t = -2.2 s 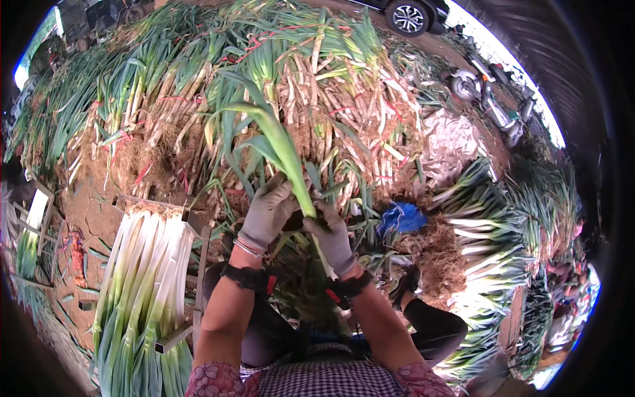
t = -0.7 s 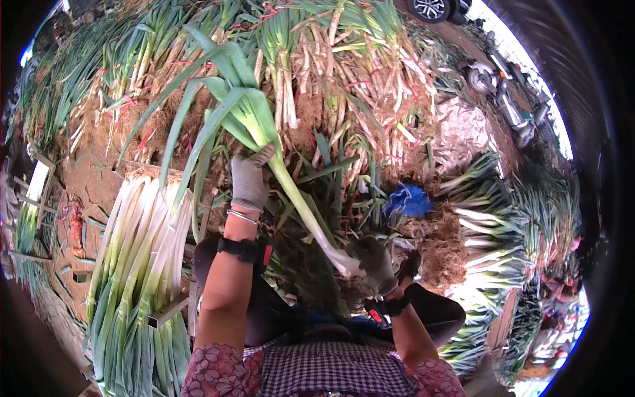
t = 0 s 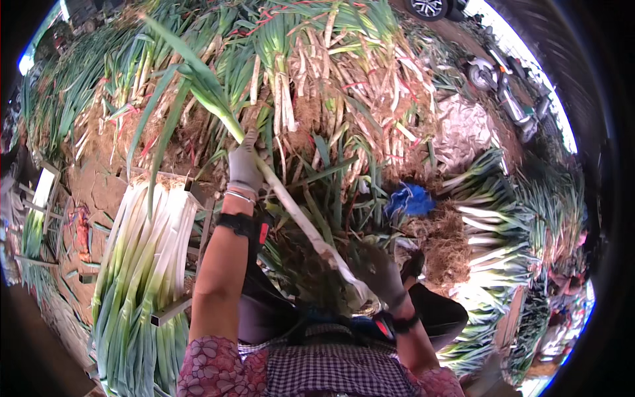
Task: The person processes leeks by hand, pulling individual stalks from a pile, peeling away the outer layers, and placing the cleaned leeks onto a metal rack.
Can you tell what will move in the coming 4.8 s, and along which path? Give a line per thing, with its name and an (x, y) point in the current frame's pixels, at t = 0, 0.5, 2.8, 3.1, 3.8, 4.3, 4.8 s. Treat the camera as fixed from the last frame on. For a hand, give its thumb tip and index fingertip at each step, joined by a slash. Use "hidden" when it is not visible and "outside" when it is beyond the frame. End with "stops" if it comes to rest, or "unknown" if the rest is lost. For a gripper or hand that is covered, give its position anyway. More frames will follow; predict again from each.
leek with drooping leaves: (253, 157) (271, 151) (285, 163) (421, 172) (432, 369) hidden hidden
left hand: (254, 131)/(256, 136) (261, 135)/(273, 132) (278, 135)/(285, 134) (488, 205)/(487, 196) (391, 226)/(390, 221) (342, 207)/(343, 204) (275, 185)/(285, 176)
right hand: (349, 269)/(358, 245) (311, 197)/(320, 182) (394, 259)/(405, 240) (456, 310)/(474, 295) (404, 367)/(402, 367) (487, 230)/(489, 216) (290, 138)/(293, 131)

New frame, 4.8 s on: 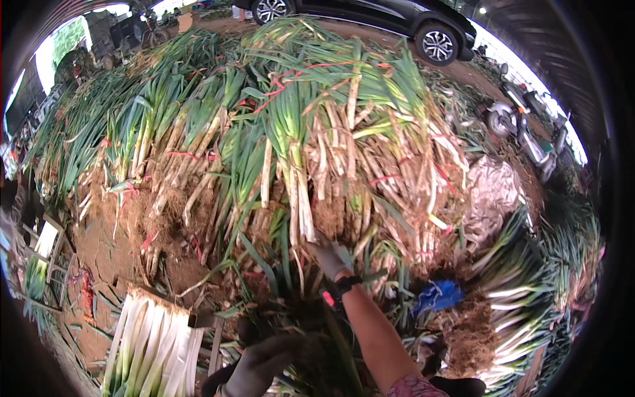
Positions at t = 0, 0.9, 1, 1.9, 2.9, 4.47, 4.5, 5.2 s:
leek with long straight leaves: (295, 174) (305, 182) (313, 199) (320, 341) (288, 346) (296, 364) (299, 365) (317, 395)
thick leek with brown skin: (301, 177) (313, 184) (320, 200) (329, 280) (326, 300) stops
left hand: (290, 355)/(301, 339) (263, 364)/(276, 350) (278, 364)/(291, 350) (292, 292)/(308, 282) (277, 308)/(282, 294) (293, 326)/(302, 307) (291, 328)/(299, 308) (321, 344)/(328, 328)
right hand: (306, 244)/(310, 232) (306, 252)/(330, 228) (315, 275)/(331, 262) (376, 389)/(375, 371) (380, 395)/(375, 386) (371, 392)/(380, 380) (371, 388)/(381, 374) (330, 372)/(338, 364)

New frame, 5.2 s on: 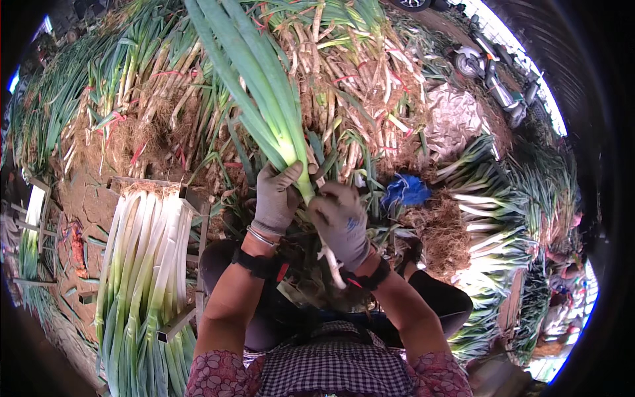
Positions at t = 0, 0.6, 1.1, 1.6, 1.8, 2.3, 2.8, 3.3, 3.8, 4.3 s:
leek with long straight leaves: (302, 179) (300, 181) (307, 172) (301, 175) (296, 177) (266, 167) (283, 156) (290, 166) (265, 161) (273, 159)
left hand: (299, 160)/(304, 150) (294, 158)/(299, 149) (307, 166)/(309, 152) (305, 159)/(299, 151) (304, 162)/(299, 159) (269, 146)/(268, 142) (280, 147)/(282, 137) (291, 152)/(291, 151) (261, 147)/(266, 149) (253, 130)/(274, 134)
right hand: (312, 212)/(318, 193) (313, 229)/(316, 218) (324, 196)/(328, 187) (325, 201)/(332, 183) (309, 199)/(315, 185) (346, 254)/(349, 234) (343, 248)/(342, 242) (327, 188)/(335, 178) (366, 222)/(372, 197) (349, 256)/(340, 256)

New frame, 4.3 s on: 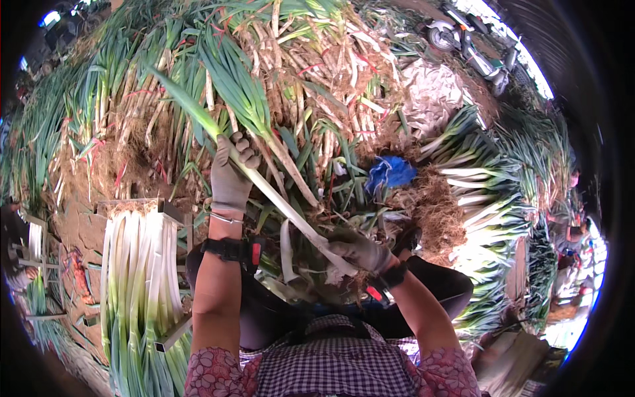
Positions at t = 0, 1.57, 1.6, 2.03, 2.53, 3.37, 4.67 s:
leek with long straight leaves: (238, 161) (247, 165) (246, 165) (244, 159) (223, 157) (476, 319) hidden
left hand: (216, 135)/(236, 136) (209, 128)/(217, 138) (212, 127)/(219, 138) (210, 124)/(218, 132) (188, 131)/(198, 138) (450, 232)/(459, 219) (261, 166)/(268, 160)
right hand: (329, 248)/(322, 248) (358, 237)/(345, 223) (356, 241)/(341, 232) (342, 254)/(340, 218) (376, 275)/(377, 259) (431, 323)/(433, 325) (379, 173)/(375, 161)

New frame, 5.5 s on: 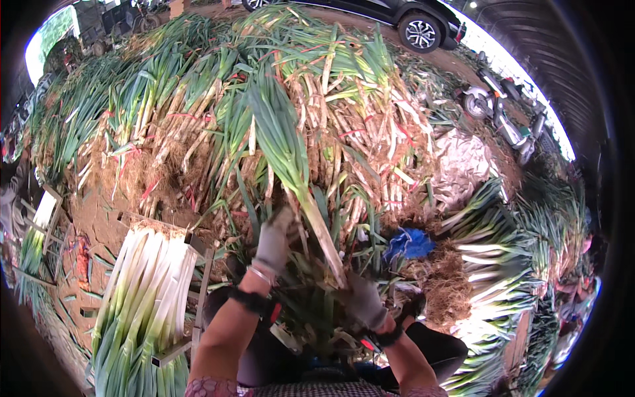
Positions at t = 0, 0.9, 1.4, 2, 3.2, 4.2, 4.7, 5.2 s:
thick leek with brown skin: (305, 198) (297, 247) (290, 232) (308, 235) (302, 246) (261, 223) (265, 223) (267, 224)
left hand: (287, 210)/(296, 206) (305, 222)/(307, 216) (285, 208)/(289, 203) (310, 227)/(309, 212) (297, 218)/(301, 213) (256, 211)/(261, 209) (259, 204)/(262, 204) (257, 201)/(260, 200)
right hand: (334, 290)/(342, 279) (298, 254)/(306, 229) (353, 316)/(364, 292) (310, 255)/(323, 247) (326, 273)/(324, 261) (329, 285)/(334, 282) (299, 288)/(303, 268) (303, 278)/(312, 265)

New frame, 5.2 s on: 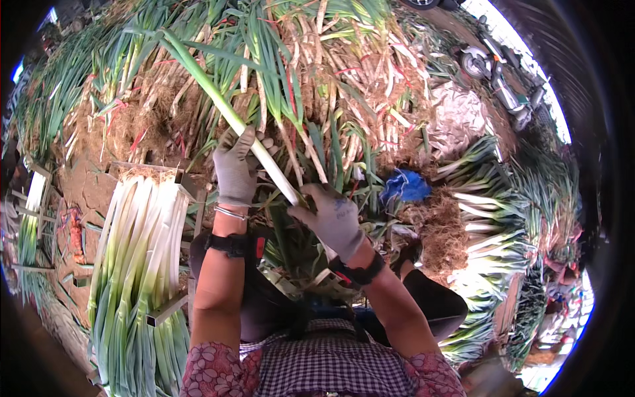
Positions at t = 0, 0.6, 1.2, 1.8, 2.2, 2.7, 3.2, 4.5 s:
thick leek with brown skin: (258, 151) (253, 155) (235, 157) (234, 159) (240, 166) (247, 154) (232, 140) (271, 157)
left hand: (246, 127)/(249, 128) (254, 134)/(259, 140) (227, 126)/(233, 135) (230, 133)/(232, 137) (220, 131)/(231, 143) (227, 117)/(247, 120) (227, 112)/(231, 117) (274, 134)/(278, 141)
right hand: (298, 211)/(308, 197) (310, 184)/(311, 183) (345, 210)/(343, 210) (324, 199)/(322, 197) (361, 224)/(358, 221) (325, 254)/(329, 245) (351, 280)/(355, 262) (368, 288)/(360, 283)

